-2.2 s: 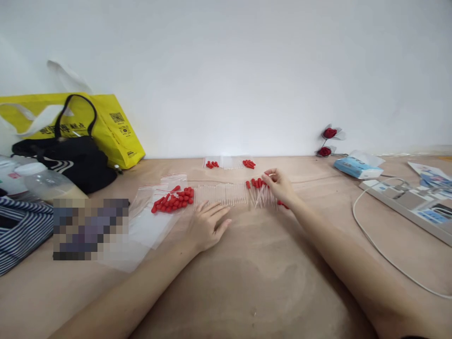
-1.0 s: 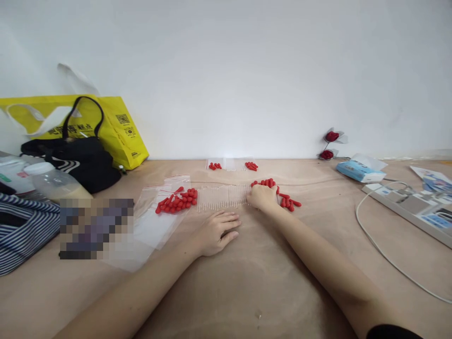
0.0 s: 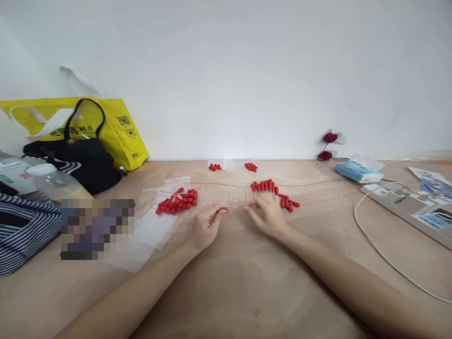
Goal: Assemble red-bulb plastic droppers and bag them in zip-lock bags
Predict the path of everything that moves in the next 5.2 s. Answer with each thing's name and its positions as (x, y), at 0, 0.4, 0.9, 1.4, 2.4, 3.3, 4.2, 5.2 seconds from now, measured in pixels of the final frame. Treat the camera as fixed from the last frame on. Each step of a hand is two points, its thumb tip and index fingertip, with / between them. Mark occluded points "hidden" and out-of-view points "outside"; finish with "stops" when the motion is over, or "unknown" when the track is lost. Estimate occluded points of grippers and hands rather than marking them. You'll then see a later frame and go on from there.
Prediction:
clear dropper tube: (228, 208) (231, 220) (230, 218) (231, 217) (232, 223) (233, 225) (254, 194) hidden
red dropper bulb: hidden (284, 197) (270, 187) (242, 216) (242, 222) (244, 225) (254, 179) hidden
left hand: (225, 211)/(230, 211) (228, 221)/(235, 219) (228, 220)/(233, 217) (229, 220)/(233, 217) (229, 222)/(234, 225) (233, 223)/(232, 227) (230, 222)/(233, 215) (231, 227)/(235, 218)
right hand: (248, 208)/(250, 209) (282, 193)/(285, 201) (269, 189)/(267, 187) (244, 217)/(239, 218) (238, 225)/(238, 225) (241, 227)/(239, 227) (250, 182)/(252, 181) (250, 197)/(250, 198)

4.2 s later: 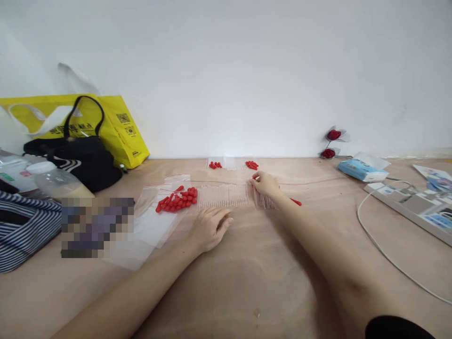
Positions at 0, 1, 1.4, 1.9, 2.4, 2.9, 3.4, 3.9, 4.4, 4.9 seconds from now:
clear dropper tube: hidden (245, 193) (224, 205) (227, 209) (231, 216) (231, 217) (232, 220) (234, 224) (233, 225) (234, 221)
red dropper bulb: hidden hidden hidden (293, 196) (294, 192) (243, 216) (243, 219) (245, 224) (245, 224) (247, 221)
left hand: (230, 220)/(233, 213) (231, 226)/(235, 217) (227, 207)/(231, 206) (224, 213)/(230, 210) (227, 217)/(233, 214) (228, 218)/(234, 216) (227, 220)/(236, 218) (228, 222)/(237, 223) (228, 223)/(240, 222) (232, 222)/(237, 219)
right hand: (251, 180)/(253, 179) (250, 195)/(250, 197) (229, 217)/(234, 223) (285, 196)/(289, 198) (293, 196)/(298, 201) (244, 219)/(239, 216) (242, 222)/(239, 221) (241, 227)/(241, 227) (239, 226)/(239, 227) (242, 226)/(240, 222)

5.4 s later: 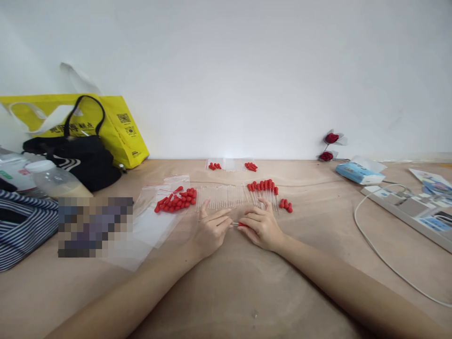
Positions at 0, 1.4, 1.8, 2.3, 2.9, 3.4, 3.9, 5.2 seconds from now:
clear dropper tube: (233, 224) (253, 195) (251, 197) hidden hidden hidden hidden hidden
red dropper bulb: (243, 225) (259, 179) (250, 184) hidden hidden hidden hidden hidden
clear dropper tube: hidden hidden hidden hidden (242, 194) (229, 212) (221, 209) (229, 215)
red dropper bulb: hidden hidden hidden hidden hidden (284, 203) (285, 202) (242, 215)
left hand: (229, 222)/(235, 226) (229, 221)/(232, 217) (227, 221)/(230, 221) (227, 221)/(230, 222) (228, 221)/(230, 221) (229, 206)/(233, 213) (222, 211)/(224, 209) (225, 216)/(231, 214)
right hand: (241, 227)/(239, 226) (255, 180)/(254, 176) (247, 185)/(248, 182) (248, 195)/(248, 195) (251, 195)/(251, 198) (233, 224)/(235, 226) (283, 208)/(287, 198) (239, 217)/(237, 217)

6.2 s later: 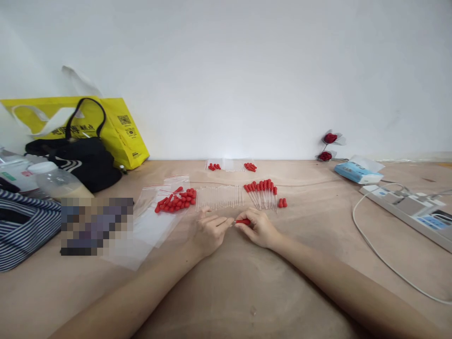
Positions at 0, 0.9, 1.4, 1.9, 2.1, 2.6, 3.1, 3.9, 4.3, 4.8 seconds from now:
clear dropper tube: (232, 223) (233, 219) (247, 196) (252, 197) hidden hidden hidden hidden hidden hidden
red dropper bulb: (242, 222) (246, 214) (254, 177) (251, 185) hidden hidden hidden hidden hidden hidden
clear dropper tube: hidden hidden hidden hidden hidden (234, 194) (234, 193) (223, 227) (226, 222) (228, 219)
red dropper bulb: (280, 202) (280, 202) hidden hidden hidden (280, 199) (278, 199) (279, 198) (244, 218) (240, 218)
left hand: (227, 223)/(236, 224) (230, 219)/(232, 223) (229, 215)/(231, 214) (224, 215)/(225, 217) (226, 216)/(227, 217) (245, 197)/(243, 197) (242, 194)/(240, 194) (219, 228)/(218, 224) (223, 222)/(222, 225) (225, 219)/(228, 221)
right hand: (237, 224)/(237, 225) (238, 221)/(239, 215) (250, 184)/(248, 186) (250, 187)/(254, 186) (262, 186)/(265, 188) (277, 202)/(285, 202) (275, 201)/(281, 202) (276, 200)/(277, 201) (244, 222)/(241, 219) (237, 222)/(234, 222)

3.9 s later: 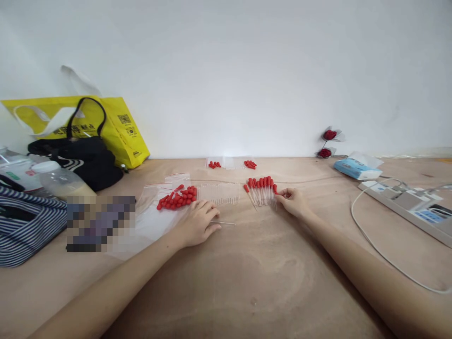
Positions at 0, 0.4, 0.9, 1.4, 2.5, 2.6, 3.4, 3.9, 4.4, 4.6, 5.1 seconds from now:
clear dropper tube: (223, 223) (227, 218) (229, 216) (231, 221) (233, 220) (233, 219) (232, 221) (254, 202) (256, 194) (257, 195) hidden
red dropper bulb: (279, 195) (244, 215) (240, 215) (242, 219) (240, 220) (240, 219) (241, 220) (250, 183) (253, 180) (252, 183) hidden
left hand: (220, 224)/(218, 221) (224, 218)/(223, 222) (225, 215)/(229, 218) (226, 220)/(231, 223) (231, 219)/(235, 218) (231, 219)/(234, 218) (232, 220)/(233, 224) (227, 218)/(231, 209) (227, 218)/(229, 218) (233, 214)/(233, 209) (243, 190)/(242, 188)
right hand: (276, 197)/(277, 198) (244, 219)/(241, 215) (237, 218)/(234, 218) (238, 222)/(236, 224) (243, 221)/(238, 218) (241, 220)/(238, 215) (237, 224)/(236, 217) (253, 185)/(254, 179) (253, 179)/(255, 178) (255, 179)/(258, 178) (280, 197)/(287, 195)

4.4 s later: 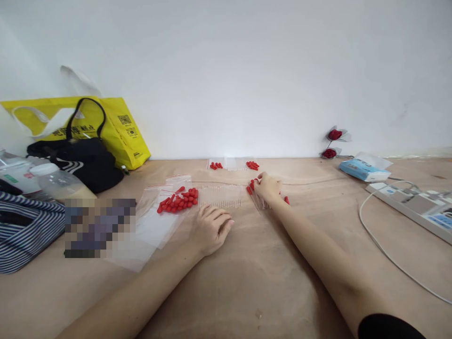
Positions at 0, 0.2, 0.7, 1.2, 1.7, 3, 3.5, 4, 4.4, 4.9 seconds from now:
clear dropper tube: hidden hidden (237, 192) (235, 191) (227, 225) (232, 224) (234, 228) (233, 228) (236, 223) (234, 227)
red dropper bulb: (287, 200) (287, 200) (289, 198) (287, 195) (251, 222) (246, 224) (245, 227) (242, 227) (248, 221) (245, 227)
left hand: (230, 222)/(232, 222) (236, 217)/(236, 212) (246, 192)/(244, 190) (243, 189)/(241, 189) (217, 226)/(215, 228) (231, 223)/(230, 226) (234, 227)/(236, 229) (234, 227)/(236, 229) (231, 223)/(235, 223) (233, 226)/(233, 231)
right hand: (256, 180)/(258, 179) (258, 180)/(261, 180) (284, 199)/(292, 197) (286, 196)/(289, 192) (256, 226)/(251, 223) (243, 227)/(241, 226) (243, 230)/(241, 230) (239, 229)/(237, 229) (247, 224)/(243, 222) (242, 230)/(241, 229)

